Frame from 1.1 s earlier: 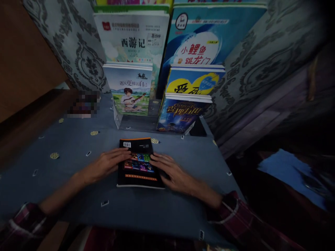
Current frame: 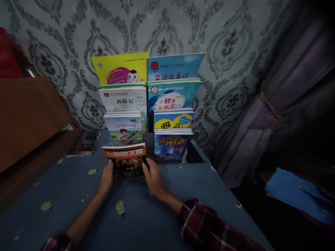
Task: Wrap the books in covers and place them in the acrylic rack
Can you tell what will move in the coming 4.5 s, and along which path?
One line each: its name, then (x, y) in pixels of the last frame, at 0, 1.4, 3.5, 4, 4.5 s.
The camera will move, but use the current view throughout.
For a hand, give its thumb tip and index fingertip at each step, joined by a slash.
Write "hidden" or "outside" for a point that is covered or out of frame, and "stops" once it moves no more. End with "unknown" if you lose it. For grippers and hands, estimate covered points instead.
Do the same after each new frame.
black animal kingdom book with orange title band: (127, 162) (124, 162) (125, 164) (125, 163) (117, 142)
right hand: (143, 163)/(139, 164) (143, 165)/(139, 168) (142, 168)/(138, 169) (143, 166)/(138, 157) (138, 149)/(133, 142)

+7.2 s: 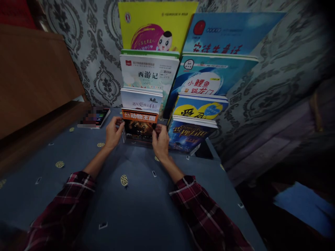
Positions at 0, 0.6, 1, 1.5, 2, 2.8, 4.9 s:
black animal kingdom book with orange title band: (140, 126) (140, 126) (140, 127) (137, 128) (136, 131) stops
black landmarks book with red title band: (94, 117) (94, 117) (94, 117) (94, 117) (94, 117) (92, 119) (98, 140)
left hand: (124, 122)/(123, 121) (123, 124)/(126, 118) (122, 124)/(126, 119) (120, 123)/(123, 124) (116, 123)/(117, 120) (102, 126)/(98, 120) (100, 136)/(96, 130)
right hand: (155, 131)/(155, 127) (155, 132)/(154, 126) (154, 133)/(153, 128) (149, 134)/(146, 130) (145, 138)/(141, 134) (133, 153)/(127, 151) (133, 154)/(127, 153)

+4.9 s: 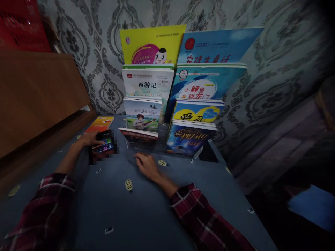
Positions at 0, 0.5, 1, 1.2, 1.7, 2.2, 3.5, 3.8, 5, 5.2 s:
black landmarks book with red title band: (103, 146) (105, 159) (124, 179) (137, 185) (155, 192) (157, 192) (156, 192) (157, 193) (159, 193) (160, 193)
left hand: (105, 142)/(101, 137) (106, 154)/(102, 147) (115, 174)/(114, 162) (126, 183)/(123, 174) (134, 172)/(137, 171) (133, 169)/(138, 168) (134, 173)/(137, 168) (134, 173)/(137, 167) (146, 178)/(150, 172) (159, 181)/(162, 175)
right hand: (137, 159)/(131, 158) (138, 159)/(132, 158) (147, 172)/(143, 168) (156, 176)/(151, 170) (163, 179)/(156, 174) (132, 217)/(123, 208) (136, 179)/(136, 166) (141, 179)/(142, 168) (182, 181)/(175, 178) (186, 179)/(178, 175)

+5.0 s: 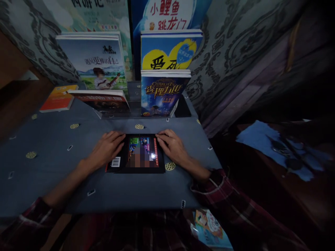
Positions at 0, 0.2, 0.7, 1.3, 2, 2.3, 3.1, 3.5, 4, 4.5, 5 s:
black landmarks book with red title band: (136, 153) (137, 153) (137, 152) (137, 152) (137, 152) (136, 153) (135, 155) (137, 153) (137, 149) (142, 146) (130, 153)
left hand: (123, 143)/(127, 137) (136, 143)/(140, 137) (155, 142)/(160, 135) (154, 154)/(163, 151) (147, 174)/(166, 170) (151, 177)/(165, 169) (129, 180)/(138, 169) (133, 172)/(135, 156) (125, 166)/(132, 159) (117, 154)/(121, 156) (113, 141)/(114, 147)
right hand: (157, 138)/(152, 137) (160, 136)/(154, 134) (165, 132)/(158, 127) (164, 132)/(158, 128) (162, 136)/(157, 132) (156, 146)/(149, 142) (156, 167)/(149, 164) (149, 151)/(146, 143) (154, 146)/(147, 145) (155, 149)/(152, 143) (151, 127)/(150, 128)

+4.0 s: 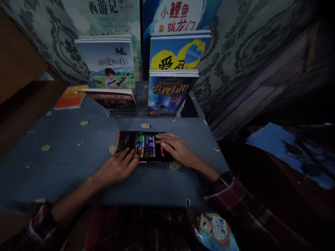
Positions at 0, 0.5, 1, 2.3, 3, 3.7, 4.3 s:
black landmarks book with red title band: (143, 146) (148, 143) (136, 148) stops
left hand: (130, 162)/(138, 156) (125, 148)/(127, 152) (121, 136)/(121, 143) (116, 134)/(126, 128) (124, 133)/(133, 127) (136, 130)/(147, 126) (140, 134)/(151, 132)
right hand: (160, 144)/(153, 143) (161, 147)/(158, 141) (158, 124)/(156, 126) (131, 146)/(128, 135) (140, 141)/(135, 133) (155, 126)/(148, 118) (155, 127)/(147, 122)

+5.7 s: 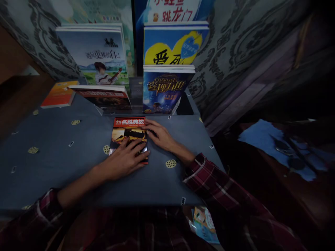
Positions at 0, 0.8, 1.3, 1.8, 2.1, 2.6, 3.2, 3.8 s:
black landmarks book with red title band: (129, 138) (128, 141) (127, 141) (127, 140) (127, 140) (114, 145) (114, 141) (114, 141)
left hand: (145, 164)/(149, 153) (120, 154)/(125, 141) (110, 161)/(117, 142) (111, 159)/(117, 142) (110, 157)/(117, 142) (131, 144)/(130, 137) (136, 138)/(133, 139) (135, 138)/(133, 139)
right hand: (147, 131)/(140, 129) (140, 141)/(136, 136) (116, 178)/(109, 162) (135, 170)/(129, 159) (139, 169)/(134, 157) (126, 168)/(120, 167) (151, 128)/(145, 124) (151, 128)/(145, 123)

